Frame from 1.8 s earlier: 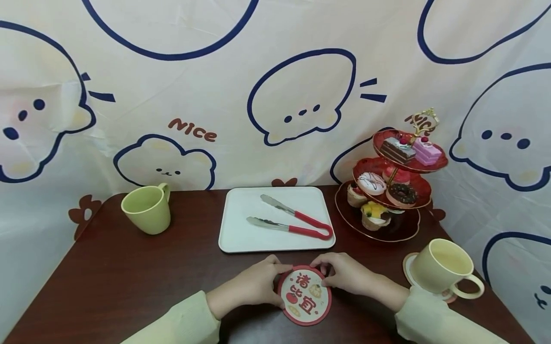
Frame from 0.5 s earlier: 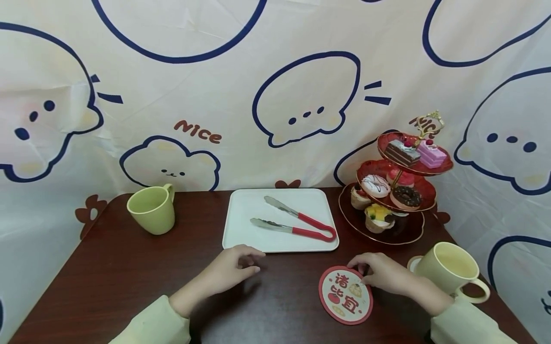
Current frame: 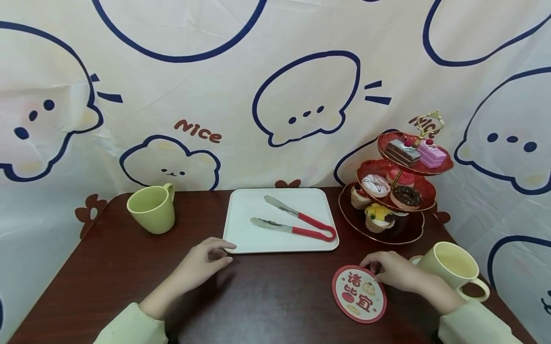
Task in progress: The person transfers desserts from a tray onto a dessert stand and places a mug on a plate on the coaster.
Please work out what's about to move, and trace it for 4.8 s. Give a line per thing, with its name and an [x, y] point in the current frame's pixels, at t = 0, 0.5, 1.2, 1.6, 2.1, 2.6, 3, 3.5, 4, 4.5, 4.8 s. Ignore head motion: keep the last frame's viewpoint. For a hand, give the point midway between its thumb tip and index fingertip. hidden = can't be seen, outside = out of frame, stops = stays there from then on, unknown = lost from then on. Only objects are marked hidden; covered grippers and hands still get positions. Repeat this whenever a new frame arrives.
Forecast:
round red-rimmed coaster with Chinese characters: [359, 294] [369, 292] [374, 291] stops
light green mug: [152, 209] [152, 209] [152, 209] [152, 209] [152, 209] [151, 209] [154, 211] [160, 210] [171, 212] [188, 223] [203, 229]
left hand: [228, 253] [190, 233] [131, 215] [141, 211] [144, 204] [143, 204] [146, 206] [153, 203] [163, 207] [181, 217] [197, 224]
right hand: [362, 275] [371, 273] [376, 269] [377, 268] [377, 266] [378, 267] [378, 268] [374, 266] [372, 261] [363, 261] [357, 260]

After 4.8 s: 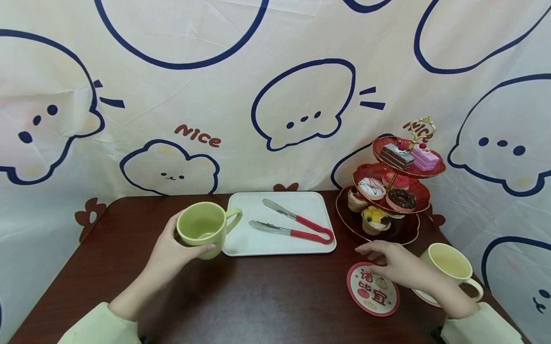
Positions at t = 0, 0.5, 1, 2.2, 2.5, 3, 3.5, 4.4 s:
light green mug: [203, 230] [226, 243] [248, 249] [302, 260] [307, 260] [304, 259] [315, 253] [343, 255]
left hand: [196, 226] [220, 241] [243, 247] [296, 260] [301, 260] [298, 257] [285, 247] [244, 243]
right hand: [354, 261] [345, 258] [340, 253] [325, 263] [325, 265] [323, 261] [334, 253] [361, 256]

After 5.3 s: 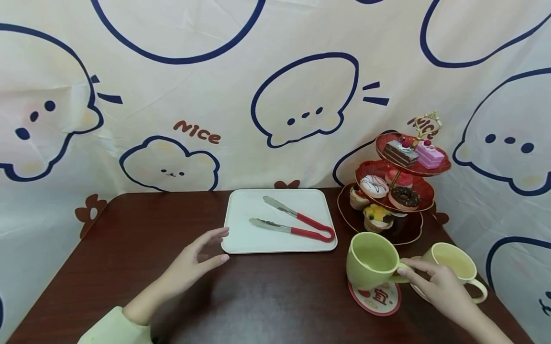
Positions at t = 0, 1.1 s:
light green mug: [372, 261] [383, 268]
left hand: [223, 242] [207, 231]
right hand: [392, 266] [405, 276]

